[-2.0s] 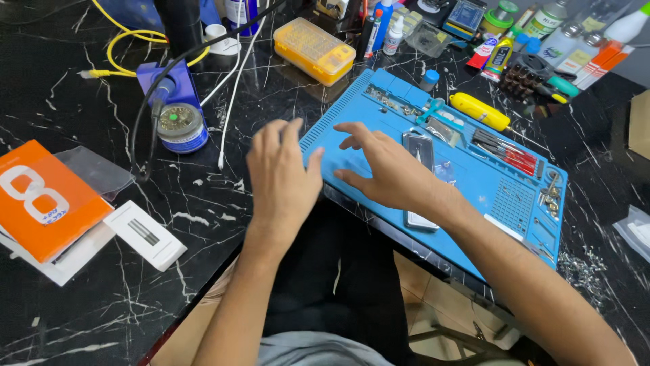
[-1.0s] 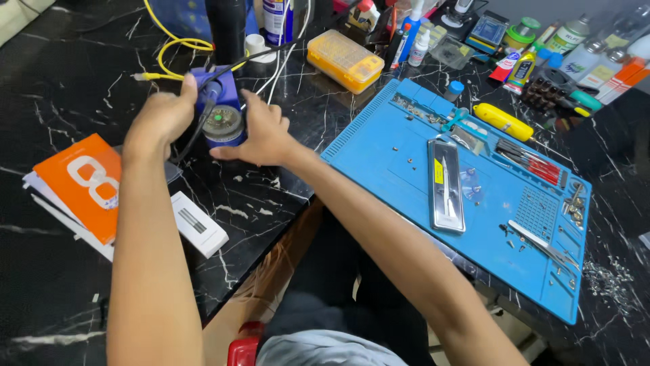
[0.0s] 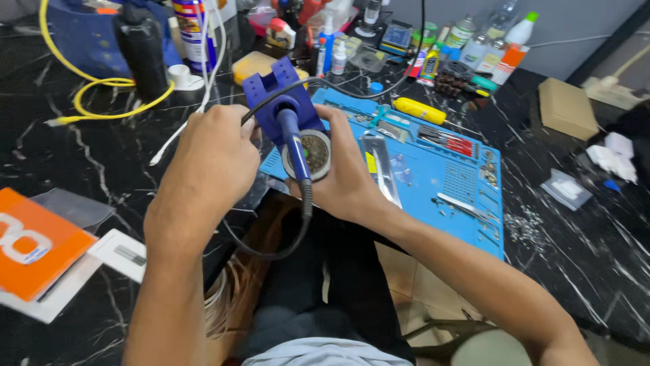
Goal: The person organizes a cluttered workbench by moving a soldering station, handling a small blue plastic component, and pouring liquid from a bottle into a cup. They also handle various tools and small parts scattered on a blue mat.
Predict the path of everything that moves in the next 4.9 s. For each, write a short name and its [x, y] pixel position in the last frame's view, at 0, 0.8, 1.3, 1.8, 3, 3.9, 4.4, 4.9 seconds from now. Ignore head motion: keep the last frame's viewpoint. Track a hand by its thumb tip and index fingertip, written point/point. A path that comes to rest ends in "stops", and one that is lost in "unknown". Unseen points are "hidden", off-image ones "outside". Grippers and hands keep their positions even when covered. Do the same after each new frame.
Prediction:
blue soldering iron stand with corded iron: [289, 117] [572, 162] [551, 118] [607, 94] [578, 109] [577, 118] [529, 118] [515, 128]
small dark wire coil: hidden hidden hidden hidden hidden [532, 136] [529, 175] [554, 126]
left hand: [240, 126]/[257, 152] [592, 76]/[577, 76] [517, 43]/[500, 43] [516, 136]/[518, 117] [508, 149]/[514, 136] [532, 143]/[532, 143] [540, 175]/[533, 183] [553, 118]/[564, 134]
right hand: [288, 188]/[310, 112] [519, 204]/[567, 165] [514, 136]/[553, 128] [566, 110]/[592, 100] [542, 124]/[581, 120] [537, 129]/[573, 127] [491, 130]/[528, 119] [556, 145]/[579, 127]

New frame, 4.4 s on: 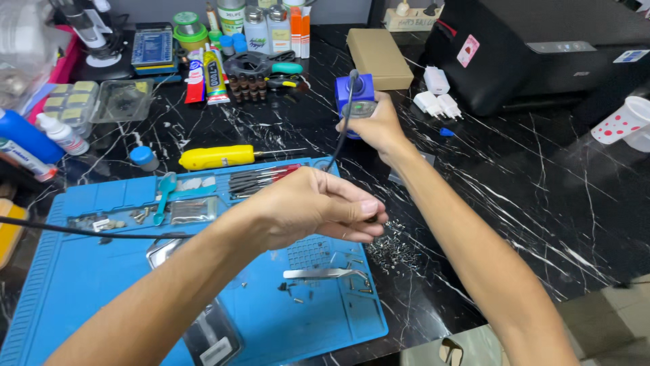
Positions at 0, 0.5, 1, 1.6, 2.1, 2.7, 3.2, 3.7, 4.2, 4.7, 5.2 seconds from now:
blue soldering iron stand with corded iron: [355, 99] [349, 115] stops
clear tweezers package with yellow label: [206, 323] [206, 323] [206, 323] [206, 323] [206, 323] [206, 323] [169, 305] [181, 284] [176, 277] [83, 314] [44, 312]
small dark wire coil: [372, 218] [359, 177] hidden hidden hidden hidden hidden hidden [69, 358] stops
left hand: [381, 217]/[382, 216] [354, 172]/[378, 173] [286, 154]/[284, 144] [297, 162]/[290, 150] [263, 235]/[266, 223] [75, 365]/[81, 343] [128, 363]/[110, 327] [137, 347]/[111, 318] [35, 266]/outside [27, 249]/outside [32, 251]/outside
right hand: [325, 132]/[356, 97] [390, 131]/[402, 101] [309, 213]/[313, 196] [328, 192]/[327, 190] [301, 212]/[271, 204] [83, 347]/[61, 324] [182, 350]/[192, 289] [203, 329]/[214, 281] [208, 316]/[210, 273] [136, 357]/[136, 304] [99, 338]/[101, 288]

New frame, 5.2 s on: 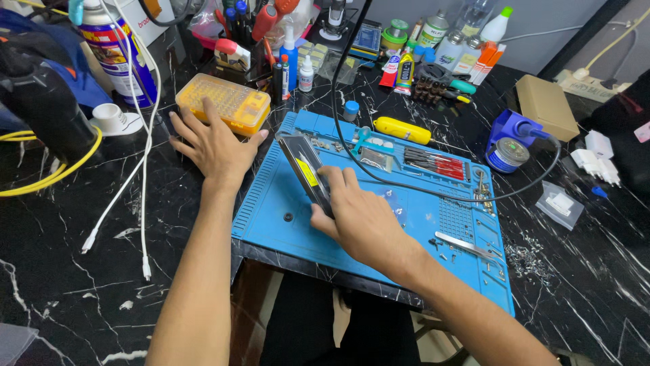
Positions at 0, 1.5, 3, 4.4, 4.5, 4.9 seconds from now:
clear tweezers package with yellow label: [308, 174] [347, 73] [409, 106] [422, 110] [421, 110] [426, 103]
left hand: [266, 141]/[209, 106] [308, 107]/[305, 108] [391, 142]/[387, 109] [402, 147]/[400, 131] stops
right hand: [316, 210]/[325, 179] [353, 91]/[373, 74] [416, 110]/[411, 108] [418, 135]/[419, 123] [417, 136]/[420, 124] [424, 132]/[430, 127]

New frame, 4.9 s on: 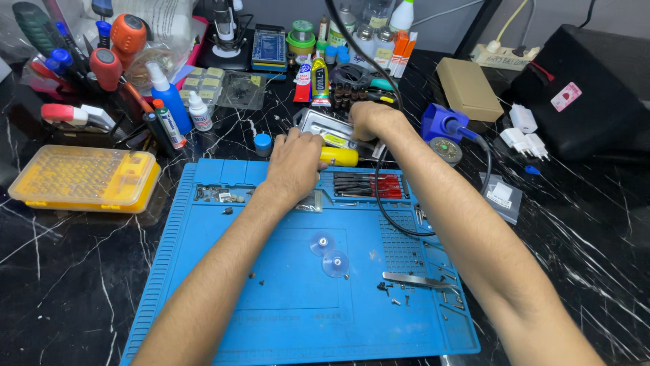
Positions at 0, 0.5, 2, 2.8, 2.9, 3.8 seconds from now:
clear tweezers package with yellow label: [335, 132] [350, 158] [385, 156] stops
yellow electric rotary tool: [335, 157] [331, 138] [333, 156] [344, 157] stops
left hand: [328, 168]/[323, 150] [321, 151]/[320, 132] [334, 176]/[333, 143] [340, 175]/[339, 150] [340, 176]/[338, 151] [325, 205]/[329, 168]
right hand: [350, 147]/[356, 139] [352, 129]/[348, 137] [347, 163]/[338, 126] [356, 155]/[343, 129] [353, 150]/[342, 128] [419, 157]/[416, 125]

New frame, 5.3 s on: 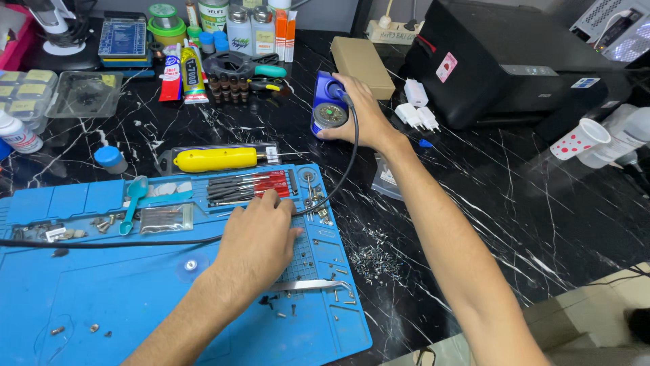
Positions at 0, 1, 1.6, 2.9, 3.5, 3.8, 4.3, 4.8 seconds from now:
blue soldering iron stand with corded iron: [329, 105] [332, 111] [332, 107] [334, 58] [372, 64] stops
flat brown cardboard box: [363, 65] [363, 65] [356, 65] [366, 70] [352, 56] [348, 58] [348, 64] [347, 79]
left hand: [295, 235]/[289, 219] [298, 210]/[296, 209] [328, 155]/[309, 109] [343, 97]/[316, 72] [381, 103]/[347, 71] [379, 109]/[352, 85] [369, 99]/[348, 92] [327, 162]/[328, 142]
right hand: [313, 146]/[326, 73] [336, 162]/[334, 89] [344, 100]/[356, 89] [349, 105]/[360, 96] [367, 108]/[386, 66] [362, 107]/[371, 57] [374, 108]/[384, 69] [377, 131]/[392, 89]

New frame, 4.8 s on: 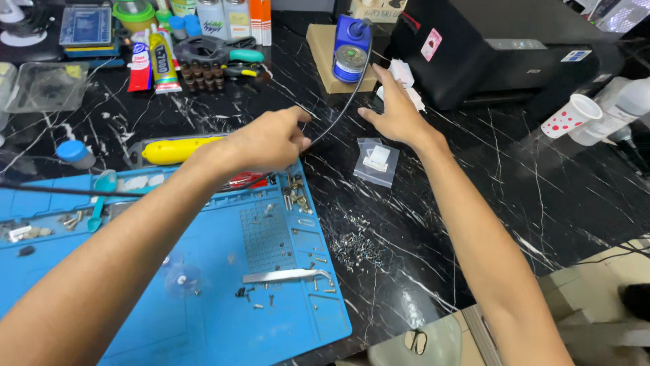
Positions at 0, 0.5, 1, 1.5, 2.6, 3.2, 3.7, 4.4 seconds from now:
blue soldering iron stand with corded iron: [351, 49] [351, 49] [355, 50] [347, 39] [343, 30] stops
flat brown cardboard box: [327, 59] [327, 59] [327, 54] [321, 40] [328, 43] stops
left hand: [307, 148]/[309, 128] [187, 219]/[198, 177] [163, 165]/[179, 141] [176, 107]/[173, 94] [307, 203]/[302, 183] [326, 53]/[323, 44] [329, 59]/[309, 50] [406, 115]/[390, 79]
right hand: [361, 115]/[376, 70] [371, 111]/[387, 86] [325, 96]/[373, 63] [318, 69]/[367, 46] [344, 154]/[353, 118] [396, 133]/[399, 137] [432, 132]/[436, 126] [407, 116]/[416, 100]

